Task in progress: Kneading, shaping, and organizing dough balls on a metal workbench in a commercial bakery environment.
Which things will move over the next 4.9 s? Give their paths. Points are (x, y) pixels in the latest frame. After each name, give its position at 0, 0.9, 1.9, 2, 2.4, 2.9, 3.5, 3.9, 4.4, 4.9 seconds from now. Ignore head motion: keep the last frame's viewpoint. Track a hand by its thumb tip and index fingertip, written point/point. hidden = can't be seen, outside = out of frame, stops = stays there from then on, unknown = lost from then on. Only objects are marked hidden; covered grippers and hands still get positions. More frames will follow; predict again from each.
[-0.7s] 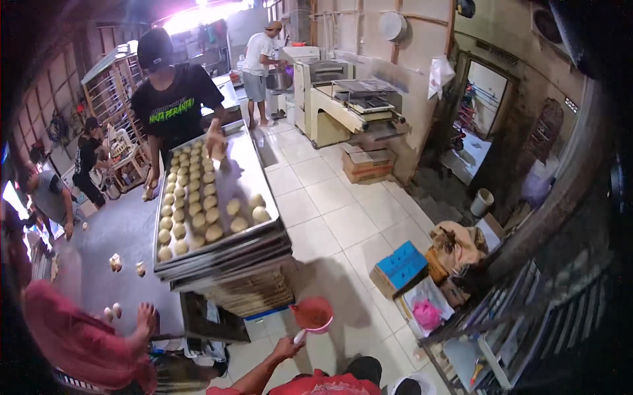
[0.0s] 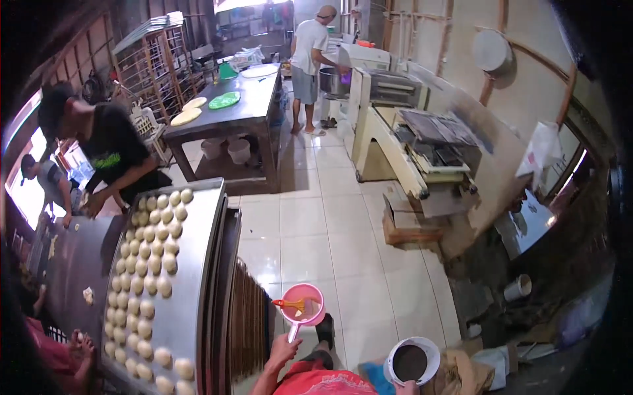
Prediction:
pink plastic scoop with orange brush: (303, 305) (280, 139) (247, 88) (242, 88) (224, 92) stops
white bucket of dark filling: (411, 362) (374, 201) (281, 90) (273, 88) (249, 90) (243, 83) (240, 89) stops
left hand: (301, 339)/(299, 344) (286, 154)/(284, 157) (251, 95)/(251, 97) (247, 94)/(247, 96) (229, 97)/(229, 99) (226, 87)/(227, 89) (223, 92)/(222, 95) (257, 105)/(255, 106) (268, 167)/(266, 168) (318, 203)/(318, 205)
right hand: (392, 383)/(395, 381) (375, 210)/(375, 208) (294, 90)/(291, 92) (286, 87)/(283, 89) (259, 86)/(257, 89) (249, 81)/(249, 86) (287, 99)/(286, 102) (323, 125)/(323, 126) (288, 125)/(290, 128) (260, 128)/(261, 130)

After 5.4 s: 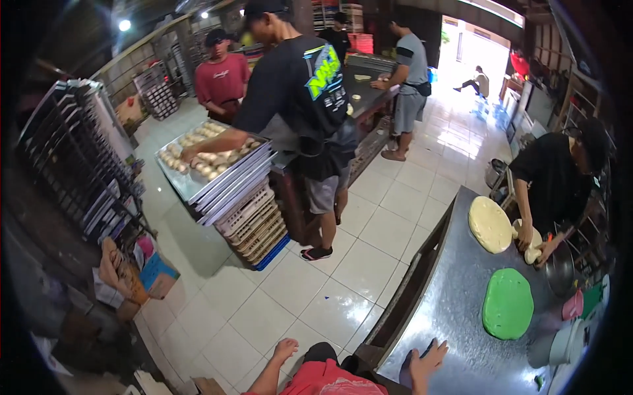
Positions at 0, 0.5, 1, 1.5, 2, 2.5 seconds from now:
left hand: (296, 344)/(299, 345) (281, 329)/(285, 331) (281, 286)/(283, 288) (287, 295)/(288, 299) (331, 258)/(331, 262) (402, 168)/(402, 171)
right hand: (419, 356)/(440, 345) (434, 343)/(454, 338) (417, 320)/(443, 317) (423, 280)/(442, 269) (418, 203)/(421, 195) (431, 194)/(430, 191)

